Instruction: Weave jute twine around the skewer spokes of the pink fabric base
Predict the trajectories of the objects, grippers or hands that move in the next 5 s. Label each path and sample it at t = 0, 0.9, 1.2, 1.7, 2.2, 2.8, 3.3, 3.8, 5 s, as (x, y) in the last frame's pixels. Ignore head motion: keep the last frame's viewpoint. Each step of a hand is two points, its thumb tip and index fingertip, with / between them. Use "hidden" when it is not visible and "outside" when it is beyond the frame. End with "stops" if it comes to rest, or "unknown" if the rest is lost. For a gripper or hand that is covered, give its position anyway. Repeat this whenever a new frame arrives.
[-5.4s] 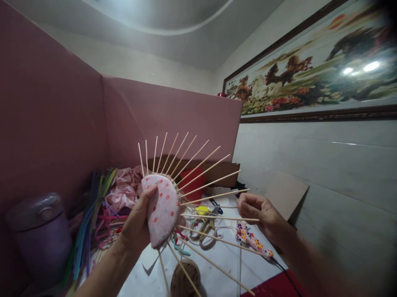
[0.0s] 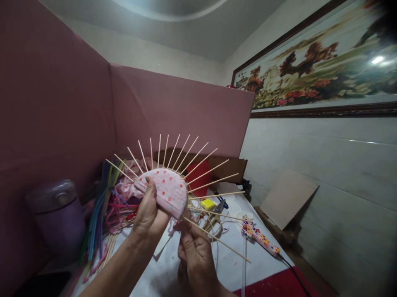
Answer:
pink dotted fabric base with skewer spokes: (166, 191) (165, 187) (172, 185) (190, 186) (228, 189) (221, 204) (225, 199) (225, 200) (235, 192)
jute twine strand: (185, 223) (187, 221) (200, 207) (198, 202) (197, 198) (198, 206) (204, 204) (205, 207) (203, 209)
left hand: (151, 178)/(163, 171) (153, 180)/(163, 175) (171, 182)/(169, 173) (192, 194)/(192, 175) (195, 205)/(196, 201) (200, 209)/(201, 215) (202, 206)/(203, 210) (207, 209)/(206, 210) (189, 199)/(192, 215)
right hand: (183, 227)/(175, 229) (187, 226)/(181, 240) (197, 212)/(195, 225) (180, 205)/(179, 201) (211, 190)/(212, 201) (208, 206)/(205, 208) (217, 201)/(209, 201) (216, 202)/(210, 202) (227, 198)/(223, 193)

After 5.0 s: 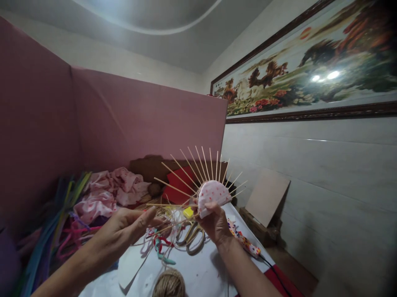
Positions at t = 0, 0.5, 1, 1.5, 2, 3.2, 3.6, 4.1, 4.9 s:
pink dotted fabric base with skewer spokes: (213, 197) (213, 198) (211, 197) (213, 196) (211, 197) (187, 214) (185, 213) (185, 214) (195, 206)
jute twine strand: (174, 221) (190, 229) (192, 229) (191, 228) (179, 215) (158, 216) (156, 216) (157, 215) (158, 209)
left hand: (156, 212)/(162, 231) (187, 241)/(190, 249) (189, 247)/(192, 258) (184, 240)/(191, 243) (170, 227)/(174, 222) (153, 209)/(154, 213) (152, 208)/(154, 206) (151, 210)/(155, 208) (143, 209)/(143, 208)
right hand: (206, 205)/(201, 200) (206, 199)/(197, 194) (203, 197)/(196, 195) (207, 195)/(198, 193) (202, 198)/(199, 200) (179, 218)/(170, 222) (178, 220)/(170, 226) (178, 221)/(171, 225) (187, 211)/(184, 214)

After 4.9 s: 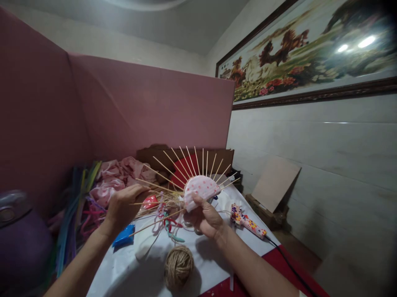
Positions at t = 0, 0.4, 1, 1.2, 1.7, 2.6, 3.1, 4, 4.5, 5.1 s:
pink dotted fabric base with skewer spokes: (200, 191) (200, 191) (198, 192) (199, 192) (188, 203) (189, 200) (190, 198) stops
jute twine strand: (165, 194) (161, 192) (160, 190) (159, 192) (166, 202) (167, 204) stops
left hand: (151, 194)/(151, 193) (142, 190)/(143, 190) (140, 186)/(140, 186) (137, 187)/(136, 186) (161, 201)/(163, 203) (171, 203)/(174, 194) (173, 207)/(174, 204) (172, 208)/(172, 207) stops
right hand: (193, 195)/(190, 198) (193, 195)/(189, 197) (192, 198)/(186, 202) (194, 196)/(189, 200) (186, 210)/(174, 215) (183, 207)/(179, 208) (185, 205)/(180, 207) (182, 207)/(179, 211) (182, 209)/(178, 213) (183, 213)/(181, 212)

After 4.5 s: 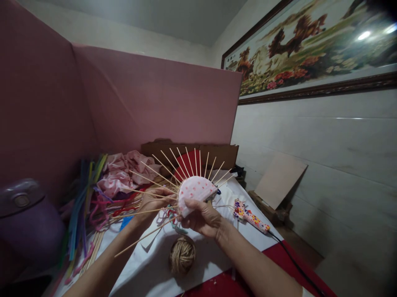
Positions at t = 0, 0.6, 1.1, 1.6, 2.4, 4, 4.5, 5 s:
pink dotted fabric base with skewer spokes: (195, 192) (196, 192) (197, 192) (197, 192) (200, 189) (183, 209) (183, 205) (190, 199)
jute twine strand: (174, 196) (173, 195) (176, 193) (173, 193) (172, 191) (161, 193) (163, 196) (164, 194)
left hand: (177, 198)/(176, 198) (176, 197)/(175, 200) (174, 195)/(176, 197) (171, 192)/(172, 194) (164, 193)/(165, 192) (155, 194)/(158, 190) (159, 200)/(162, 197) unknown
right hand: (186, 201)/(181, 205) (187, 205)/(185, 204) (189, 203)/(186, 202) (187, 206)/(182, 202) (190, 206)/(189, 199) (183, 233)/(166, 223) (180, 231)/(168, 220) (186, 221)/(178, 210)

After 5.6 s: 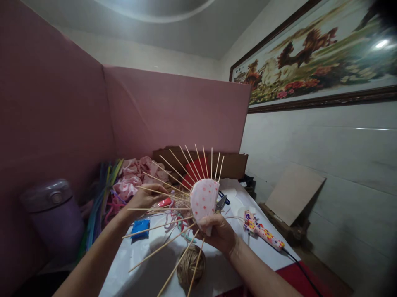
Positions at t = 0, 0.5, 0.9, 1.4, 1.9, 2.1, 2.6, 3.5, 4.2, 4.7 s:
pink dotted fabric base with skewer spokes: (203, 202) (203, 202) (200, 204) (203, 203) (196, 213) (195, 216) (222, 189) (242, 180) (277, 179) (270, 178)
jute twine strand: (177, 196) (167, 189) (165, 187) (165, 187) (175, 201) (174, 202) (197, 210) (185, 174) (191, 149) (210, 93)
left hand: (170, 196)/(168, 198) (147, 184)/(149, 184) (145, 182)/(145, 181) (147, 180)/(144, 175) (174, 204)/(177, 203) (173, 203)/(177, 203) (183, 211)/(188, 214) (157, 164)/(158, 165) (169, 129)/(171, 131) (175, 92)/(175, 97)
right hand: (201, 225)/(192, 214) (200, 224)/(193, 212) (201, 227)/(192, 220) (205, 228)/(192, 215) (204, 244)/(186, 231) (200, 247)/(182, 232) (213, 207)/(212, 199) (232, 190)/(230, 177) (263, 182)/(263, 171) (257, 183)/(257, 171)

